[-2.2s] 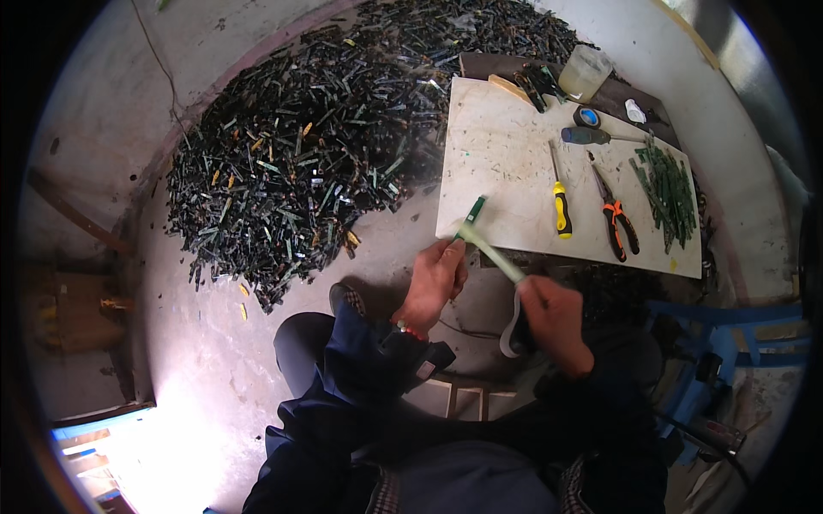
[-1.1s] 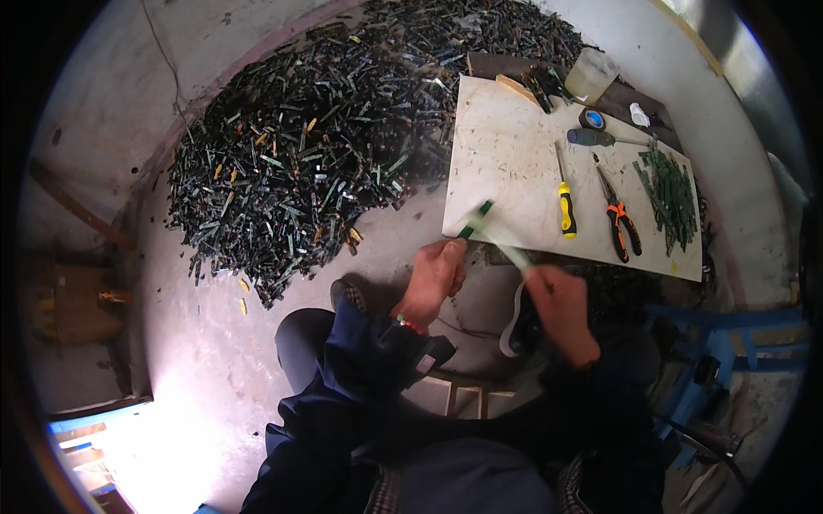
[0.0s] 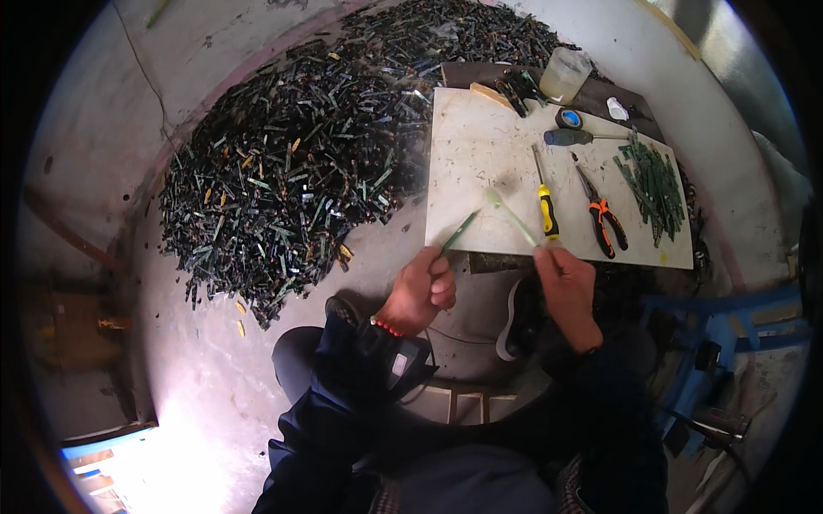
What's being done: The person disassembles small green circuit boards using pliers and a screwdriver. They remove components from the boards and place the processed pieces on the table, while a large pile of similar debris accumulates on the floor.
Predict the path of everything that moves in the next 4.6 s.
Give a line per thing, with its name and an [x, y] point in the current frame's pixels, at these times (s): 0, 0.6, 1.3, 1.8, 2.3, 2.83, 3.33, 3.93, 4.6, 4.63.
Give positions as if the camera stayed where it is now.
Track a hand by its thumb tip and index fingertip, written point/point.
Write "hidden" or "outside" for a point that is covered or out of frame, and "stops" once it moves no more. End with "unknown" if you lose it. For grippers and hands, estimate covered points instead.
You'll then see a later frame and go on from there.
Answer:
pale green toothbrush: [517, 222] [610, 122] [598, 80] [598, 80] [598, 80] [598, 80] [598, 80] [598, 80] hidden hidden
green circuit board strip: [458, 233] [462, 239] [461, 237] [494, 271] hidden hidden hidden hidden hidden hidden
left hand: [437, 245]/[428, 273] [438, 253]/[434, 278] [437, 249]/[435, 278] [471, 260]/[464, 296] [485, 270]/[474, 308] [491, 286]/[480, 313] [463, 293]/[472, 307] [510, 333]/[503, 345] [444, 353]/[436, 376] [440, 351]/[433, 373]
right hand: [536, 253]/[543, 268] [631, 163]/[622, 150] [603, 134]/[607, 123] [523, 264]/[515, 253] [685, 213]/[677, 212] [699, 208]/[687, 209] [488, 301]/[481, 323] [414, 310]/[423, 304] [478, 287]/[479, 282] [477, 284]/[478, 279]

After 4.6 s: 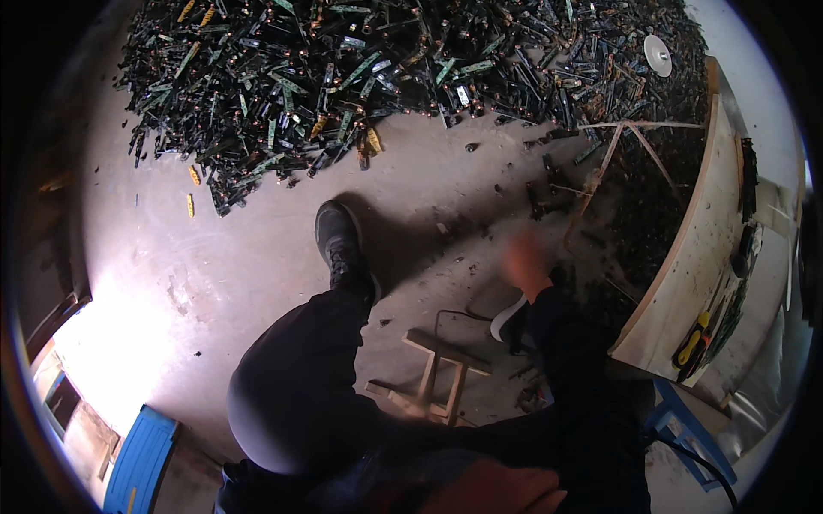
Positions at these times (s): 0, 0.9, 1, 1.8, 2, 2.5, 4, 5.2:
black circuit board assembly with copper tip: [532, 202] [528, 198] [526, 197] [482, 199] [470, 214] [485, 318] [516, 403] [513, 412]
left hand: [561, 504]/[533, 505] [545, 482]/[532, 482] [546, 476]/[535, 476] [556, 460]/[536, 469] [546, 445]/[524, 452] [502, 364]/[482, 379] [507, 400]/[508, 406] [503, 400]/[507, 413]
right hand: [512, 245]/[515, 240] [520, 199]/[531, 187] [519, 203]/[531, 188] [485, 202]/[483, 197] [484, 220]/[482, 210] [496, 316]/[502, 303] [526, 414]/[542, 390] [537, 430]/[542, 403]

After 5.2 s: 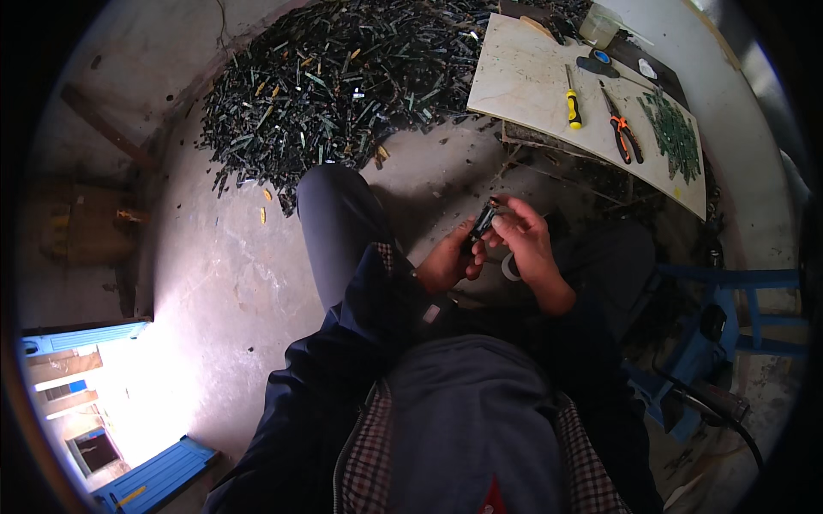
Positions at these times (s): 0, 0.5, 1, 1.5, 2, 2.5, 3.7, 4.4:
left hand: [467, 215]/[484, 241] [468, 220]/[478, 251] [467, 219]/[479, 250] [469, 220]/[479, 253] [471, 220]/[484, 256] [473, 218]/[488, 261] [472, 223]/[489, 265] [465, 219]/[482, 257]
right hand: [498, 218]/[492, 199] [498, 215]/[493, 199] [496, 219]/[491, 204] [498, 220]/[493, 206] [498, 221]/[487, 210] [499, 219]/[487, 211] [494, 218]/[486, 210] [478, 223]/[472, 215]

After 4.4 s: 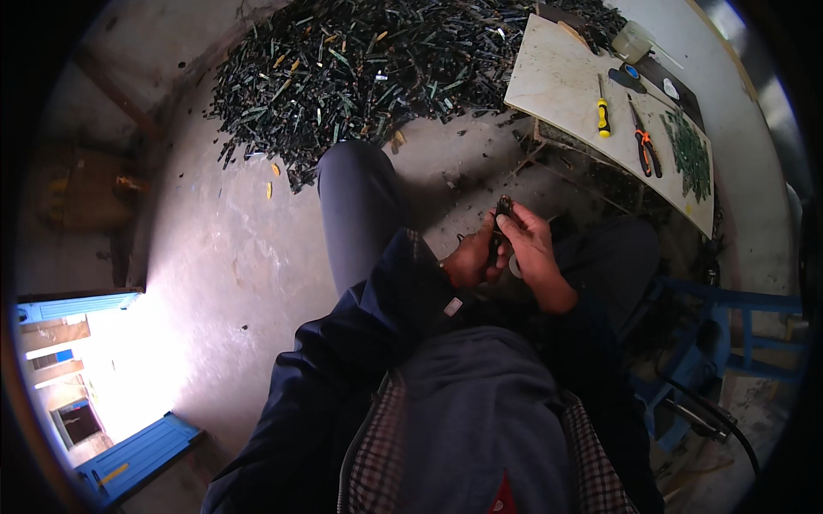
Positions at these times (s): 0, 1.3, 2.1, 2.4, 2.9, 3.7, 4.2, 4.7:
black circuit board assembly with copper tip: [499, 225] [501, 224] [501, 219] [501, 221] [518, 175] [540, 130] stops
orange and black pliers: [643, 137] [643, 137] [643, 137] [643, 137] [643, 137] [643, 159] [587, 170] [560, 177]
left hand: [487, 211]/[501, 250] [487, 202]/[501, 252] [483, 205]/[497, 253] [489, 204]/[500, 248] [509, 156]/[513, 196] [534, 115]/[533, 153] stops
right hand: [502, 216]/[495, 208] [505, 225]/[496, 212] [509, 217]/[501, 217] [508, 219]/[499, 217] [553, 171]/[553, 162] [643, 169]/[650, 169] [601, 196]/[576, 182] [568, 203]/[549, 185]

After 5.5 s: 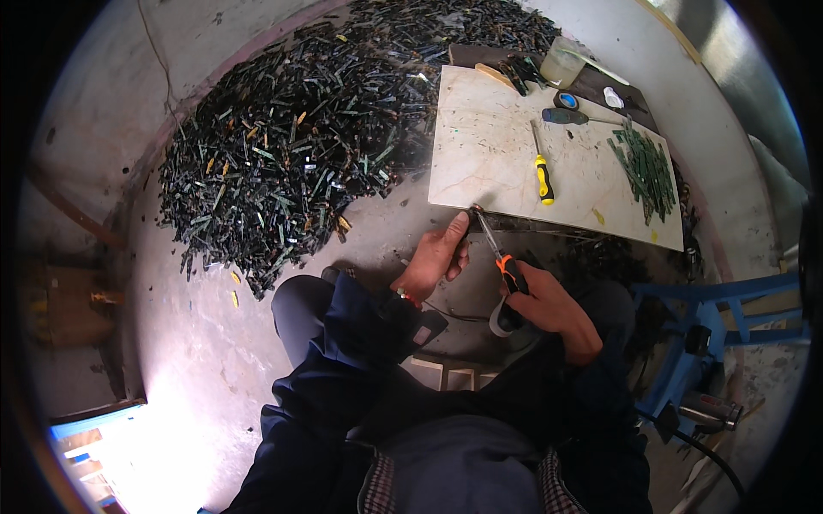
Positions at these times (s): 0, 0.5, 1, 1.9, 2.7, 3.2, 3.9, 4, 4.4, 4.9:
black circuit board assembly with copper tip: [467, 225] [467, 226] [466, 229] [441, 256] [439, 307] stops
orange and black pliers: [504, 263] [504, 263] [505, 267] [484, 275] [469, 322] [469, 336] stops
left hand: [463, 213]/[463, 256] [466, 218]/[459, 263] [465, 232]/[450, 265] [442, 260]/[433, 283] [423, 288]/[436, 331] [429, 286]/[441, 328] stops
right hand: [511, 297]/[510, 285] [511, 297]/[514, 286] [515, 298]/[516, 287] [498, 304]/[491, 288] [493, 365]/[460, 346] [492, 371]/[453, 353] [483, 377]/[441, 354] [482, 377]/[442, 351] [480, 375]/[441, 352] [480, 359]/[447, 342]

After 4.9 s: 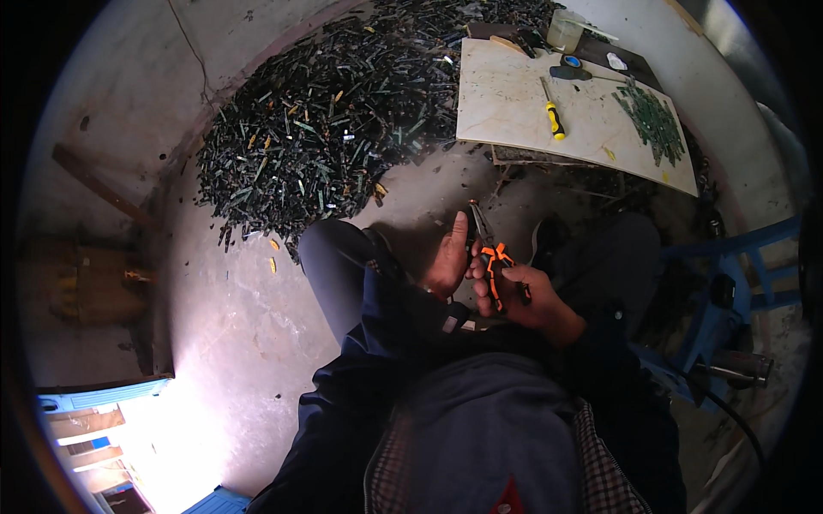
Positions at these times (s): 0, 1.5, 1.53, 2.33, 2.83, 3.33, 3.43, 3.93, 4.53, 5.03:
black circuit board assembly with copper tip: [469, 227] [467, 229] [467, 229] [466, 231] [468, 233] [473, 227] [473, 229] [481, 253] [474, 236] [479, 234]
orange and black pliers: [494, 254] [502, 258] [502, 258] [495, 262] [489, 260] [489, 260] [487, 261] [530, 263] [530, 262] [520, 266]
left hand: [458, 211]/[474, 251] [457, 215]/[466, 253] [456, 215]/[466, 253] [458, 214]/[468, 252] [460, 214]/[472, 255] [465, 218]/[482, 257] [466, 217]/[482, 257] [475, 242]/[469, 281] [460, 226]/[473, 262] [471, 224]/[474, 262]
right hand: [510, 270]/[478, 258] [515, 275]/[487, 277] [512, 276]/[485, 278] [509, 279]/[476, 279] [503, 275]/[471, 268] [498, 270]/[472, 274] [497, 267]/[474, 275] [534, 281]/[541, 283] [539, 279]/[521, 278] [532, 282]/[509, 283]

